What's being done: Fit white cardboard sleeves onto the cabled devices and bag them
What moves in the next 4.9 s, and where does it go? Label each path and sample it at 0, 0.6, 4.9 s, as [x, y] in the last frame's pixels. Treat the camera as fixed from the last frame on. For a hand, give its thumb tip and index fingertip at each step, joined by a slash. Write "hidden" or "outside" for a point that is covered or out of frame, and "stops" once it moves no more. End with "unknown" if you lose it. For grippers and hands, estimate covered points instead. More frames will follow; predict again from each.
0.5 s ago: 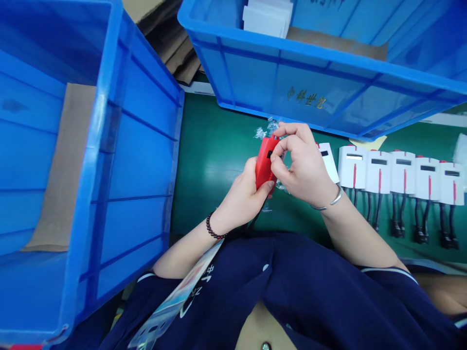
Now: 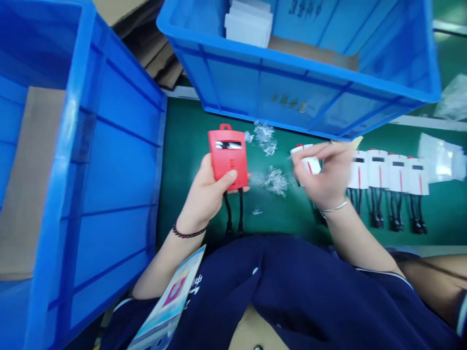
red cabled device: [228, 159] [303, 154] hidden
left hand: [243, 172]/[229, 157] [293, 147]/[300, 123] [205, 149]/[237, 141]
right hand: [290, 160]/[299, 163] [282, 206]/[266, 212] unknown

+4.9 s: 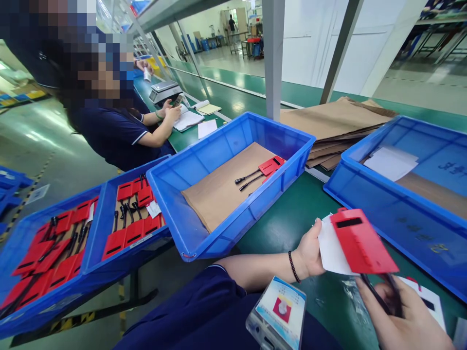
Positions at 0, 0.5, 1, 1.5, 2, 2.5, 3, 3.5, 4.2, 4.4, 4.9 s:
red cabled device: hidden [329, 235] [332, 225] [332, 231] [360, 272] [346, 261] [364, 270] [372, 272] [372, 271] [395, 280] [386, 286]
white cardboard sleeve: [332, 247] [353, 240] [353, 241] [349, 231] [396, 286] [366, 271] [362, 269] [369, 271] [372, 271] [392, 281] [386, 287]
left hand: [319, 216]/[348, 227] [305, 211]/[341, 225] [348, 241]/[346, 229] [343, 235]/[342, 224] [359, 282]/[375, 280] [351, 239]/[382, 257] [358, 239]/[384, 255] [382, 287]/[383, 267] [381, 284]/[379, 264] [382, 302]/[388, 281] [381, 293]/[374, 278]

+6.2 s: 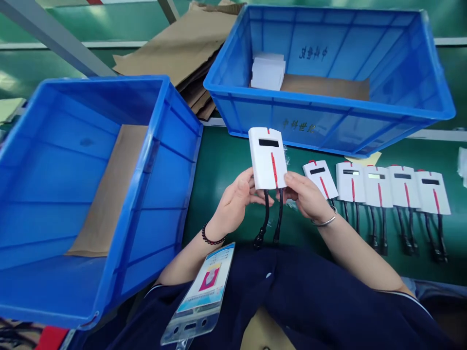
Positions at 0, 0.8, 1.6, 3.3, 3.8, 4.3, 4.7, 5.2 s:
red cabled device: [268, 158] [292, 160] [263, 170] [315, 181] stops
white cardboard sleeve: [268, 158] [291, 160] [262, 170] [315, 181] stops
red cabled device: hidden hidden hidden [147, 142] [107, 115] outside [297, 137] [268, 173]
left hand: [248, 179]/[268, 168] [275, 188]/[274, 179] [251, 162]/[250, 172] [147, 157]/[139, 152] [130, 115]/[126, 123] outside [277, 138]/[314, 138] [250, 157]/[264, 159]
right hand: [283, 175]/[279, 188] [279, 180]/[273, 175] [279, 188]/[273, 192] unknown

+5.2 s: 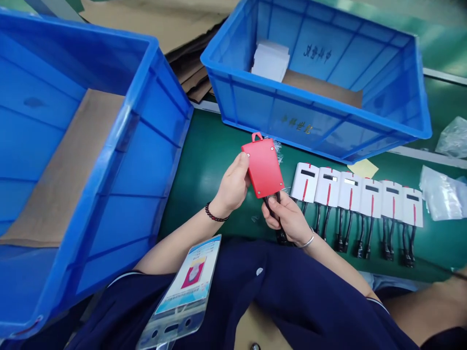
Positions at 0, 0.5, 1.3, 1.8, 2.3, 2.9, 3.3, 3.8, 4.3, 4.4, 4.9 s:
red cabled device: [263, 168] [257, 161] [260, 177] [261, 178] [259, 177] [258, 174] [242, 166] [266, 163] [317, 184] [324, 179] [356, 175]
white cardboard sleeve: hidden hidden hidden hidden hidden hidden hidden hidden hidden [278, 60] [312, 3]
left hand: [248, 149]/[260, 154] [263, 164]/[254, 146] [268, 194]/[274, 171] [268, 195]/[273, 174] [268, 193]/[271, 174] [267, 186]/[267, 170] [254, 178]/[254, 169] [273, 168]/[287, 153] [280, 62]/[286, 57] [274, 89]/[280, 70] outside
right hand: [268, 197]/[268, 200] [255, 204]/[258, 186] [265, 170]/[269, 173] [262, 173]/[270, 175] [262, 169]/[269, 172] [263, 164]/[265, 167] [292, 164]/[299, 166] [271, 205]/[265, 198] [294, 200]/[272, 202] [298, 195]/[276, 196] [317, 189]/[301, 190]

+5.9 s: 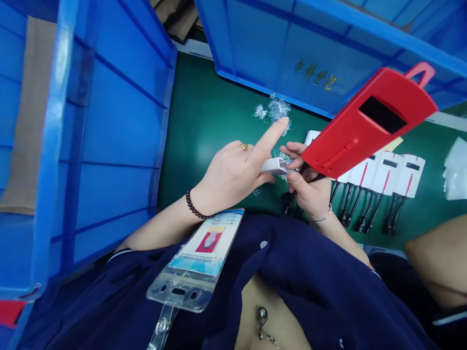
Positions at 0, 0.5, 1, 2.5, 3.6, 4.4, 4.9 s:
red cabled device: [369, 123] [369, 114] [360, 110] [244, 128] [267, 141] [278, 139] [280, 137]
white cardboard sleeve: [274, 166] [275, 150] [263, 146] [266, 135] [317, 128] [275, 138] [277, 137]
left hand: [283, 179]/[283, 136] [248, 153]/[238, 143] [247, 146]/[249, 149] [249, 137]/[257, 116] [264, 144]/[282, 125] [253, 117]/[287, 118] [257, 117]/[288, 118]
right hand: [289, 173]/[288, 167] [301, 151]/[303, 158] [291, 154]/[292, 144] [267, 163]/[272, 141] [282, 168]/[348, 49] [259, 170]/[266, 90] [258, 169]/[263, 91]

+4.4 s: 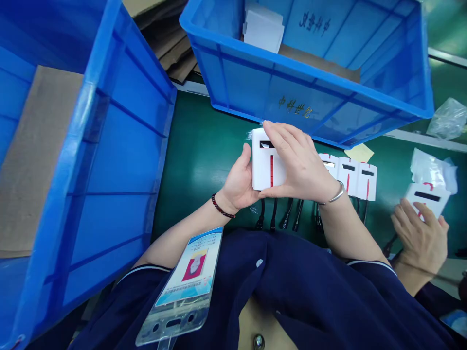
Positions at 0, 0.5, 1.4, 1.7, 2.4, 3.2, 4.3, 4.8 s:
red cabled device: [271, 159] [273, 158] [271, 164] [274, 167] [273, 168] [271, 165] [265, 168] [261, 167]
white cardboard sleeve: [269, 159] [270, 158] [271, 164] [274, 167] [273, 168] [271, 165] [265, 168] [261, 167]
left hand: [248, 142]/[277, 141] [251, 142]/[278, 142] [253, 148]/[268, 144] [257, 148]/[264, 144] [259, 149]/[267, 147] [251, 149]/[276, 149] [249, 152]/[265, 148] [251, 152]/[272, 154]
right hand: [257, 188]/[259, 124] [256, 187]/[257, 125] [280, 189]/[270, 136] [299, 194]/[272, 139] [294, 190]/[273, 141] [262, 202]/[270, 141] [261, 196]/[268, 147] [270, 170]/[287, 114]

